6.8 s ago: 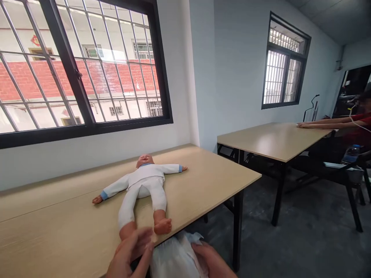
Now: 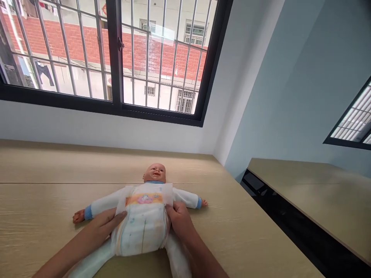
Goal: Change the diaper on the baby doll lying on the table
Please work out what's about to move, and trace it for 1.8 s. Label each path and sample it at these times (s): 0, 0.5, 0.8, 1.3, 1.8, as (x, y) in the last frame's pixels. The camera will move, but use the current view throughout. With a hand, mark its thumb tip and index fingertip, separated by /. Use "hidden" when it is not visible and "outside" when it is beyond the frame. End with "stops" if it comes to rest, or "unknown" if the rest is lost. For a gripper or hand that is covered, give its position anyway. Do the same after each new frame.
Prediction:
white patterned diaper: (144, 221) (147, 226) (149, 232) (140, 214) (140, 212)
right hand: (165, 204)/(162, 215) (165, 208)/(164, 216) (175, 203)/(174, 211) (181, 212)/(177, 207) (178, 209)/(176, 207)

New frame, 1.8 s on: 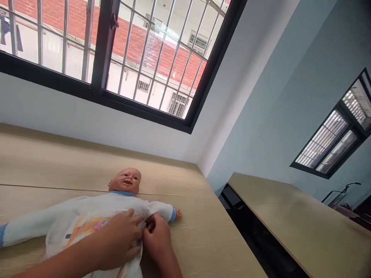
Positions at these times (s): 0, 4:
white patterned diaper: (90, 236) (89, 271)
left hand: (140, 247)/(138, 246) (116, 199)/(111, 205)
right hand: (147, 229)/(144, 227) (152, 214)/(162, 222)

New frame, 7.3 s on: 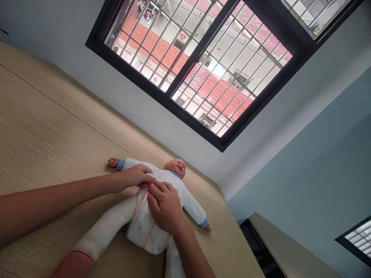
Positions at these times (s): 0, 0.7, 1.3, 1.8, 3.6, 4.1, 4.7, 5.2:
white patterned diaper: (148, 224) (154, 219) (155, 222) (154, 224) (147, 228) (148, 227) (146, 215) (150, 220)
left hand: (157, 180)/(150, 182) (155, 192)/(163, 184) (156, 190)/(154, 185) (154, 188)/(153, 184) (157, 191)/(155, 192) (159, 194)/(150, 177) (149, 189)/(141, 182) (148, 188)/(143, 183)
right hand: (149, 195)/(143, 190) (182, 204)/(179, 207) (194, 202)/(190, 205) (179, 208)/(174, 202) (156, 207)/(153, 199) (172, 204)/(167, 211) (170, 204)/(167, 211) (180, 204)/(176, 211)

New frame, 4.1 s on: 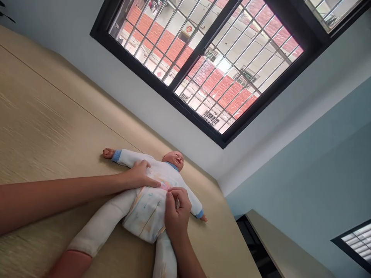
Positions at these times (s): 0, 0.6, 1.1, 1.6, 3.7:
white patterned diaper: (148, 212) (146, 202) (149, 206) (150, 209) (154, 195)
left hand: (159, 183)/(151, 168) (149, 178)/(142, 172) (149, 178)/(144, 173) (155, 179)/(149, 175) (151, 176)/(146, 180)
right hand: (171, 192)/(166, 199) (169, 193)/(166, 198) (179, 193)/(175, 200) (181, 192)/(182, 205) (175, 199)/(176, 205)

